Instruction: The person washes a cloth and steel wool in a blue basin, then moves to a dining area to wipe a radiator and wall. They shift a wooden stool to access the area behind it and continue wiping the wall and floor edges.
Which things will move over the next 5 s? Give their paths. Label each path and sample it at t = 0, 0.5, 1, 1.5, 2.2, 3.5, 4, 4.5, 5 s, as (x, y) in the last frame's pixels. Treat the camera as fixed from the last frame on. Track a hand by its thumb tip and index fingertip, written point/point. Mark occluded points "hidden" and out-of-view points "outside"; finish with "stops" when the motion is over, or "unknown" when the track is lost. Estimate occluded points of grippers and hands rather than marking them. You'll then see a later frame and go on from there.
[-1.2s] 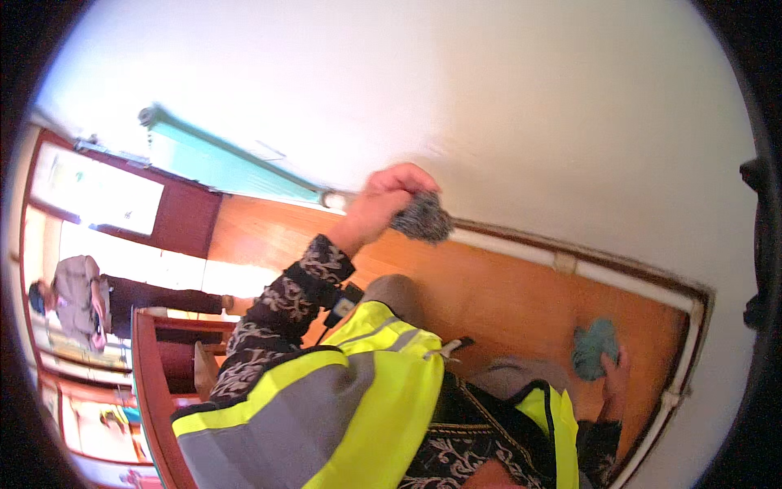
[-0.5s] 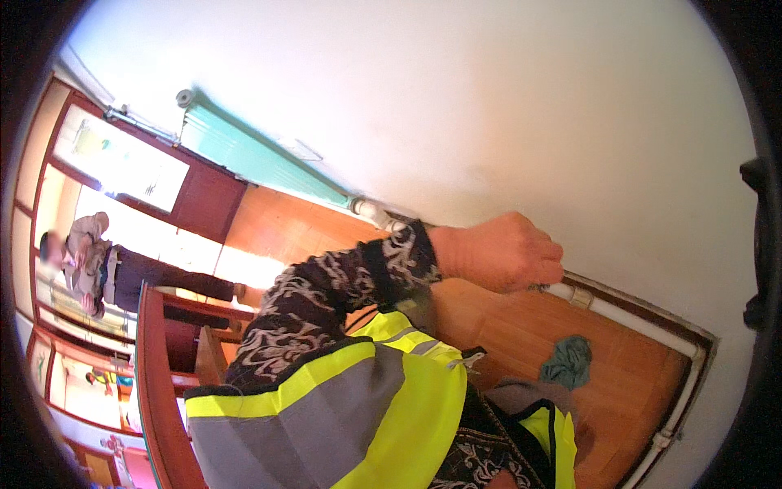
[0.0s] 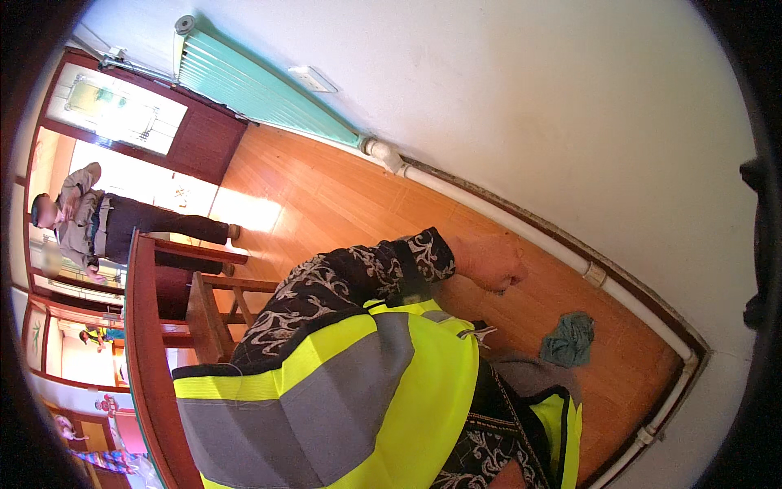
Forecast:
gray steel wool scrubber: (505, 286) (526, 184) (594, 71) (610, 30) (597, 11) (605, 129) (582, 124) (563, 112) (571, 113)
left hand: (508, 285)/(507, 279) (523, 175)/(540, 179) (583, 36)/(606, 42) outside outside (612, 132)/(618, 158) (580, 124)/(593, 161) (558, 106)/(580, 149) (564, 110)/(587, 153)
right hand: (556, 396)/(575, 396) (516, 418)/(536, 427) (502, 407)/(529, 433) (508, 406)/(527, 435) (504, 405)/(519, 435) (483, 413)/(501, 442) (500, 400)/(518, 433) (501, 401)/(520, 433) (505, 406)/(519, 433)

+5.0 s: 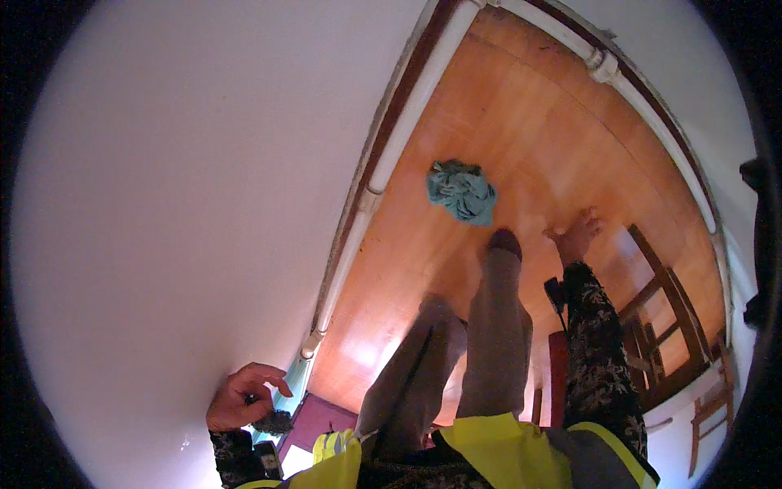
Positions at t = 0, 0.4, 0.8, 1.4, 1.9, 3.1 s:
gray steel wool scrubber: (272, 422) (272, 418) (276, 393) (220, 415) (241, 356) (355, 397)
green cleaning cloth: (462, 192) (453, 188) (524, 251) (532, 171) (373, 82) (276, 321)
left hand: (269, 407)/(279, 376) (267, 402)/(282, 373) (274, 371)/(288, 350) (189, 412)/(210, 380) (229, 352)/(227, 346) (360, 404)/(360, 408)
right hand: (551, 230)/(584, 210) (468, 205)/(462, 185) (564, 258)/(517, 240) (517, 135)/(493, 149) (359, 98)/(371, 101) (272, 329)/(280, 328)

